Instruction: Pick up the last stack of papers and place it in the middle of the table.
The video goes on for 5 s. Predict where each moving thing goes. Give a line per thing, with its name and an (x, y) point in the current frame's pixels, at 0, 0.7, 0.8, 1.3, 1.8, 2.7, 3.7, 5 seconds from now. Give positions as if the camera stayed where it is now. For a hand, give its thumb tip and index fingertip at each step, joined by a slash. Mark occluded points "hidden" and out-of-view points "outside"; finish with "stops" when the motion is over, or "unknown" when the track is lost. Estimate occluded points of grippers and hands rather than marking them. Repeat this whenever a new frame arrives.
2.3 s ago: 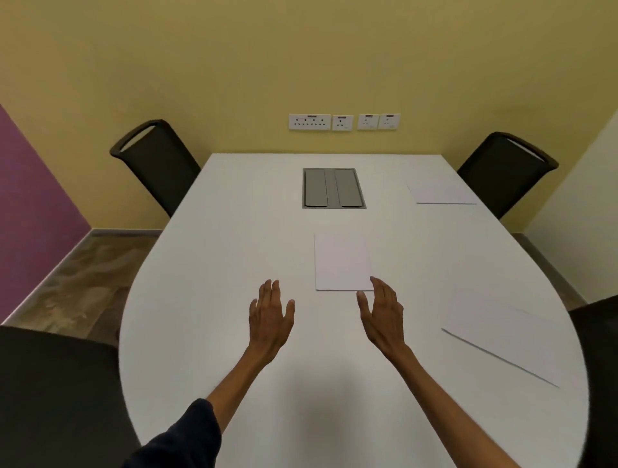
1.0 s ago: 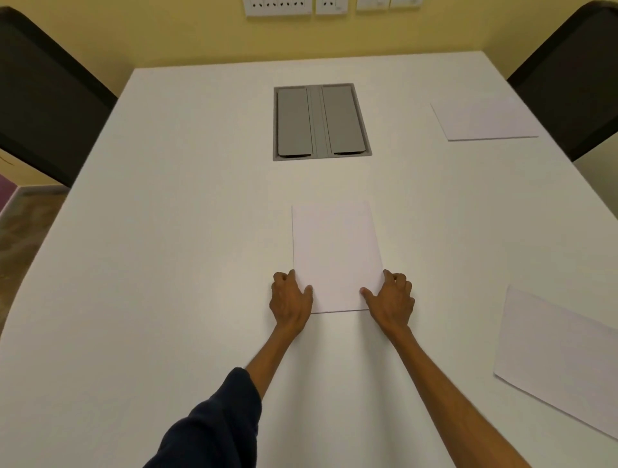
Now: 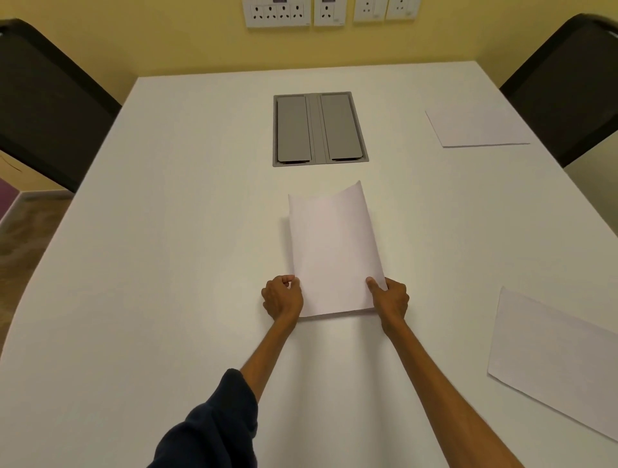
stack of white paper: (334, 253) (302, 198) (277, 202) outside hidden hidden outside outside
left hand: (293, 280)/(294, 281) (224, 239)/(230, 226) (189, 247)/(196, 230) outside unknown
right hand: (371, 278)/(374, 284) (354, 254)/(354, 254) (342, 251)/(340, 250) (183, 406)/(188, 386) outside outside outside outside

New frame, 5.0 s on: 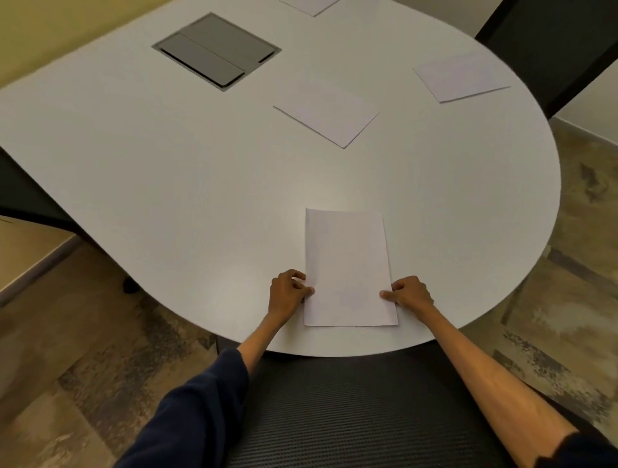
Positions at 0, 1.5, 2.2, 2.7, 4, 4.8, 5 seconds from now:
left hand: (314, 290)/(304, 282) (329, 210)/(311, 185) (514, 178)/(464, 137) outside/(569, 116) (413, 75)/(387, 78) (346, 112)/(332, 118) (337, 123)/(322, 132)
right hand: (381, 293)/(393, 299) (420, 229)/(439, 206) (612, 177)/outside outside (452, 44)/(444, 33) (373, 90)/(368, 81) (363, 97)/(361, 91)

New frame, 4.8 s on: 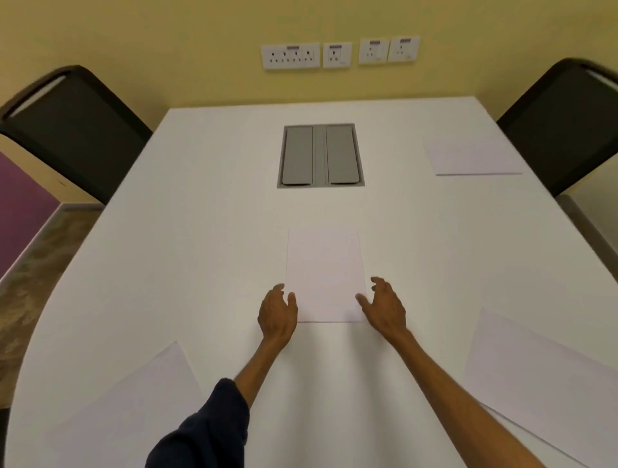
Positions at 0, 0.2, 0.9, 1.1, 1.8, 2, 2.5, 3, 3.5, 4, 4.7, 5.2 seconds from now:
stack of white paper: (325, 273) (325, 273) (327, 275) (323, 268) (170, 314) (44, 382) hidden hidden hidden outside outside outside
left hand: (290, 293)/(282, 286) (289, 293)/(277, 287) (292, 296)/(290, 299) (282, 300)/(281, 301) (61, 439)/(72, 426) outside unknown
right hand: (359, 295)/(374, 280) (357, 291)/(374, 282) (364, 296)/(367, 295) (366, 298)/(368, 295) (242, 375)/(247, 358) (141, 451)/(148, 426) outside unknown

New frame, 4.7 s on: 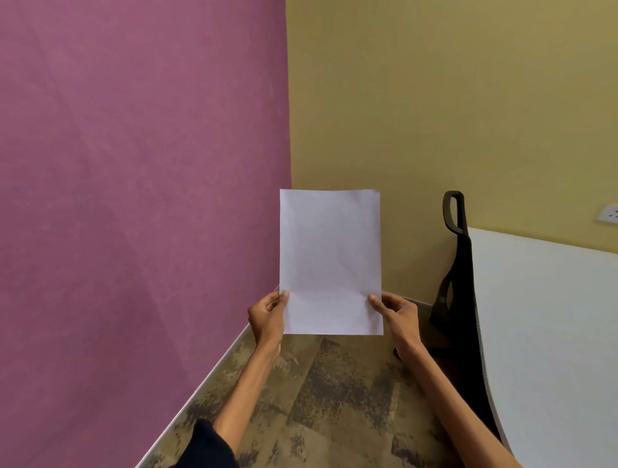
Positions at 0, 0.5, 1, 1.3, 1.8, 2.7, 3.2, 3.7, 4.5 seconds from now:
stack of white paper: (331, 262) (379, 204) (416, 179) (437, 171) (491, 175) (555, 241) (533, 265) (531, 272) (530, 274)
left hand: (287, 295)/(281, 294) (344, 222)/(339, 223) (385, 192)/(382, 193) (405, 179)/(403, 180) (461, 177)/(461, 177) (532, 233)/(524, 227) (514, 255)/(512, 245) (511, 260)/(509, 256) (513, 261)/(532, 263)
right hand: (369, 297)/(368, 294) (404, 232)/(403, 233) (432, 201)/(432, 202) (447, 194)/(446, 196) (493, 198)/(493, 200) (540, 258)/(532, 258) (516, 281)/(517, 276) (516, 284)/(513, 279) (515, 283)/(535, 289)

